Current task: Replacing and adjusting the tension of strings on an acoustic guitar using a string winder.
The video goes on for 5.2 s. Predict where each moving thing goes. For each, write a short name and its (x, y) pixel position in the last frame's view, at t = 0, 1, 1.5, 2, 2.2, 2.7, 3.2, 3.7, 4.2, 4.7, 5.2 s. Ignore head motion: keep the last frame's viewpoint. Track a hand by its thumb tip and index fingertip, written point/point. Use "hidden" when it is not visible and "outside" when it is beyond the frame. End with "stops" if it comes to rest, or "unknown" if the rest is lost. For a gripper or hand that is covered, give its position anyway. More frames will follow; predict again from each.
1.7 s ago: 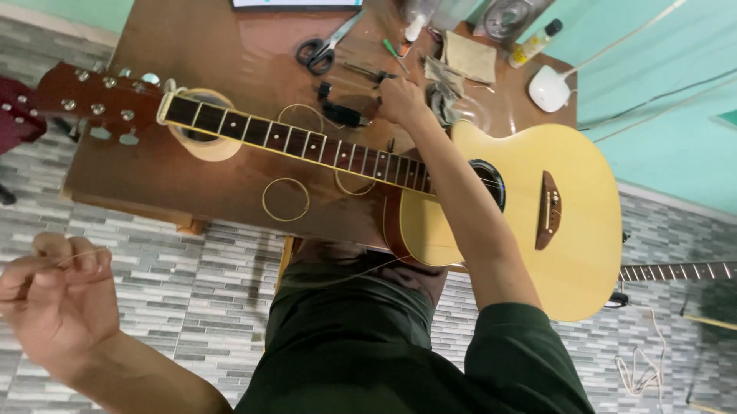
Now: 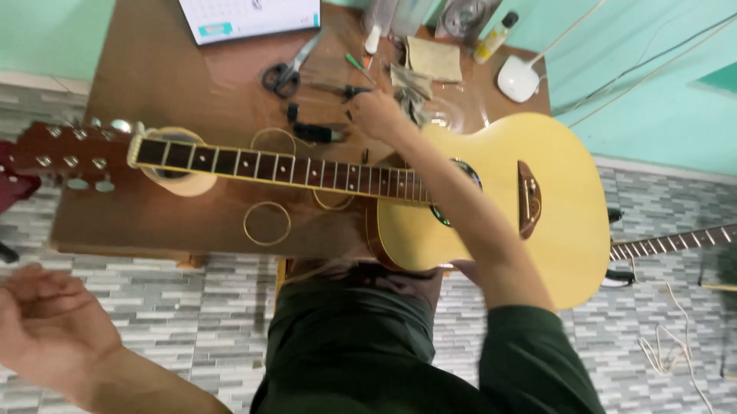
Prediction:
long uncoiled guitar string: hidden hidden hidden (284, 160) (264, 163) (229, 334) (179, 228) (260, 152) (262, 154) (265, 151) (247, 137)
small bridge pin: (349, 114) (530, 191) (526, 189) hidden hidden hidden hidden hidden hidden hidden hidden
right hand: (361, 110)/(368, 125) (535, 193)/(538, 185) (526, 208)/(523, 186) (527, 212)/(525, 183) (539, 217)/(536, 189) (145, 221)/(151, 237) (33, 160)/(25, 159) (41, 114)/(36, 115) (32, 113)/(31, 115) (48, 117)/(42, 120) (49, 115)/(58, 120)

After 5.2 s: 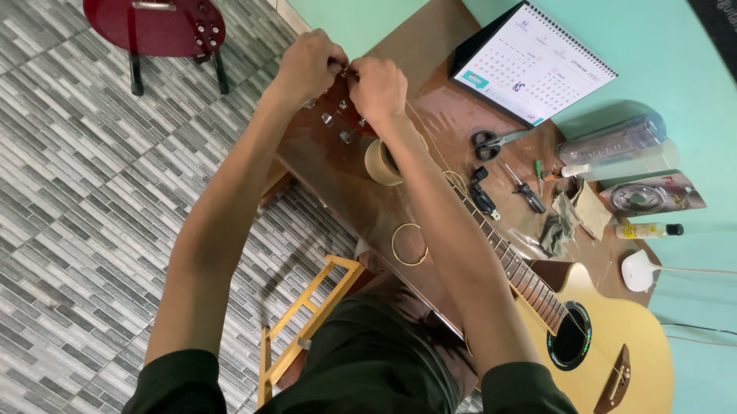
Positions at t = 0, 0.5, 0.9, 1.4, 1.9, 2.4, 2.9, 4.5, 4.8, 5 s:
long uncoiled guitar string: (463, 190) (474, 202) (485, 227) (484, 225) (496, 238) (488, 230) (485, 224) hidden hidden (455, 208)
left hand: (329, 62)/(345, 65) (333, 51)/(344, 54) (341, 55)/(339, 52) stops
right hand: (352, 74)/(350, 79) (358, 71)/(355, 70) (372, 95)/(363, 90) (435, 166)/(420, 150) (455, 205)/(444, 179) (424, 157)/(423, 145) (416, 141)/(406, 135) (611, 373)/(615, 366) (592, 351)/(590, 352) (572, 303)/(571, 293)

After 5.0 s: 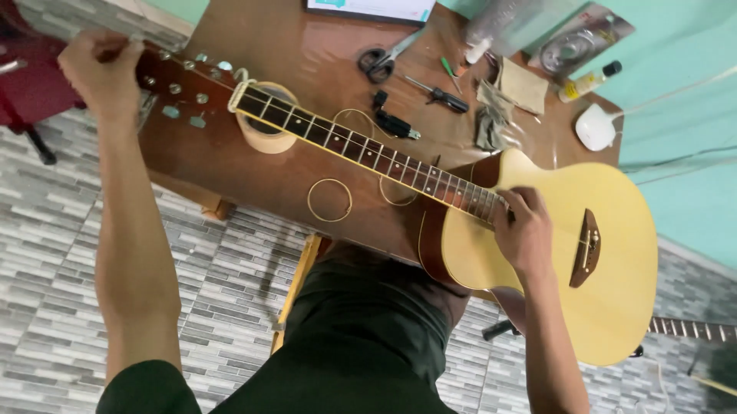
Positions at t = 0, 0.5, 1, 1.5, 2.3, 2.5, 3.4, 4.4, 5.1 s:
black string winder: (391, 122) (391, 122) (391, 122) (381, 114) (182, 36) (183, 36) (181, 37) (195, 51) (172, 34)
long uncoiled guitar string: (371, 149) (357, 143) (360, 140) (356, 154) (335, 139) (328, 137) (317, 137) (317, 133) (310, 130)
left hand: (139, 40)/(127, 34) (123, 45)/(117, 35) (149, 31)/(140, 31) (135, 35)/(138, 44) (135, 34)/(137, 36) (135, 33)/(140, 36) (125, 28)/(132, 32) stops
right hand: (501, 200)/(498, 190) (387, 99)/(397, 99) (409, 166)/(412, 154) (392, 132)/(394, 118) (189, 37)/(166, 28) (199, 42)/(172, 34) (212, 27)/(176, 24) (195, 23)/(197, 27) (177, 8)/(179, 14)

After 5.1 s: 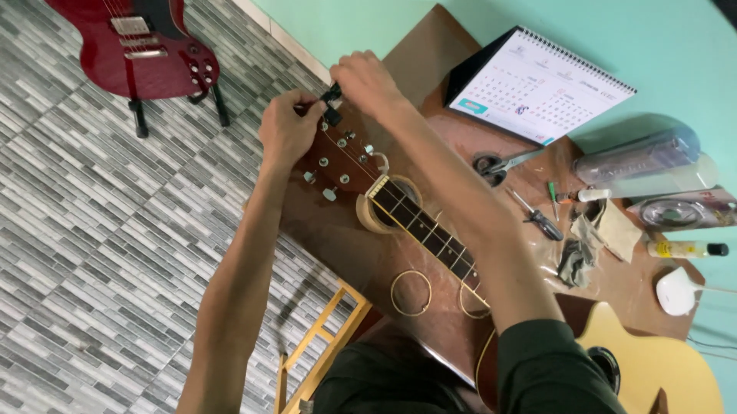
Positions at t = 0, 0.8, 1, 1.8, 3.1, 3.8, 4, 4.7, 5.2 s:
black string winder: (332, 99) (351, 119) (338, 108) (351, 107) (354, 121) (342, 106) (351, 104) (362, 124) (660, 346)
long uncoiled guitar string: (444, 243) (451, 244) (447, 245) (449, 244) (451, 246) (444, 241) (454, 244) (454, 250) (457, 274)
left hand: (322, 103)/(322, 109) (328, 105)/(328, 111) (330, 125)/(336, 130) (332, 123)/(334, 125) (334, 136)/(333, 116) (331, 126)/(331, 121) (329, 128)/(328, 128) (330, 128)/(332, 129) (419, 226)/(418, 217)
right hand: (349, 83)/(350, 89) (363, 104)/(363, 107) (359, 99)/(358, 102) (362, 89)/(359, 98) (367, 102)/(374, 112) (359, 87)/(359, 99) (354, 87)/(357, 95) (387, 108)/(382, 113) (618, 330)/(599, 326)

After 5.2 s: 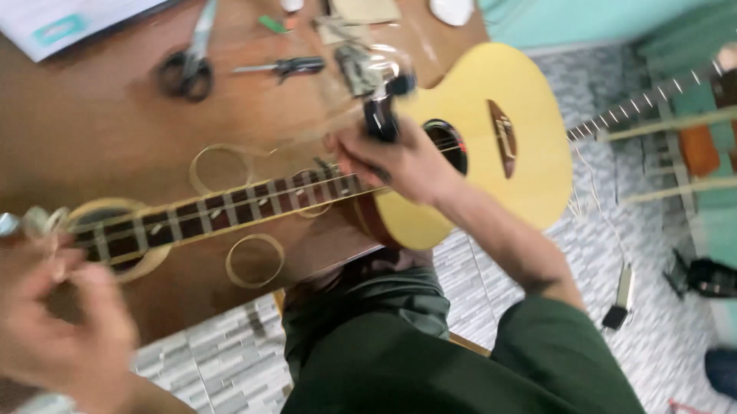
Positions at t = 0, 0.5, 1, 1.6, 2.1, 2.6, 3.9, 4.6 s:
black string winder: (383, 110) (483, 153) (272, 86) outside outside outside outside outside
long uncoiled guitar string: (253, 200) (253, 200) (253, 200) (243, 180) (233, 187) (223, 191) (223, 191) (232, 198)
left hand: (81, 261)/(76, 248) (316, 207)/(285, 189) (30, 342)/outside outside outside outside outside outside
right hand: (344, 137)/(336, 146) (485, 162)/(492, 137) (274, 122)/(298, 111) outside outside outside outside outside

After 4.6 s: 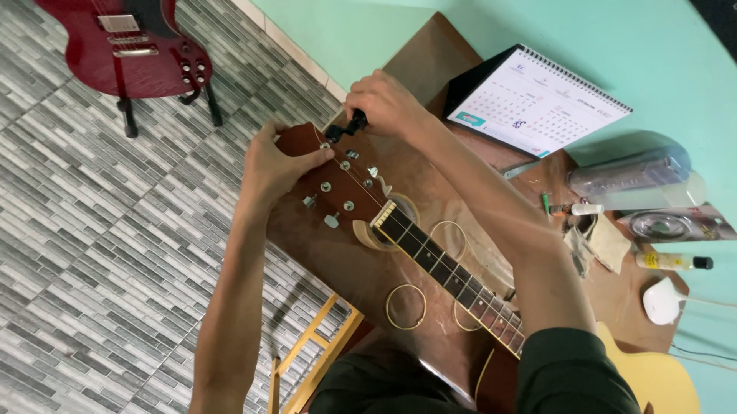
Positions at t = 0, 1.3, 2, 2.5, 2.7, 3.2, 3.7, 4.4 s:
black string winder: (348, 125) (481, 300) (474, 306) outside outside outside (380, 138) (349, 137)
left hand: (331, 153)/(295, 136) (351, 220)/(354, 208) (369, 236)/(375, 228) (512, 357)/(510, 321) (512, 352)/(511, 316) (409, 290)/(396, 276) (397, 212)/(390, 209) (394, 213)/(405, 206)
right hand: (349, 109)/(358, 117) (471, 309)/(491, 285) (468, 327)/(499, 301) outside outside (602, 412)/(623, 392) (387, 147)/(377, 128) (371, 145)/(343, 139)

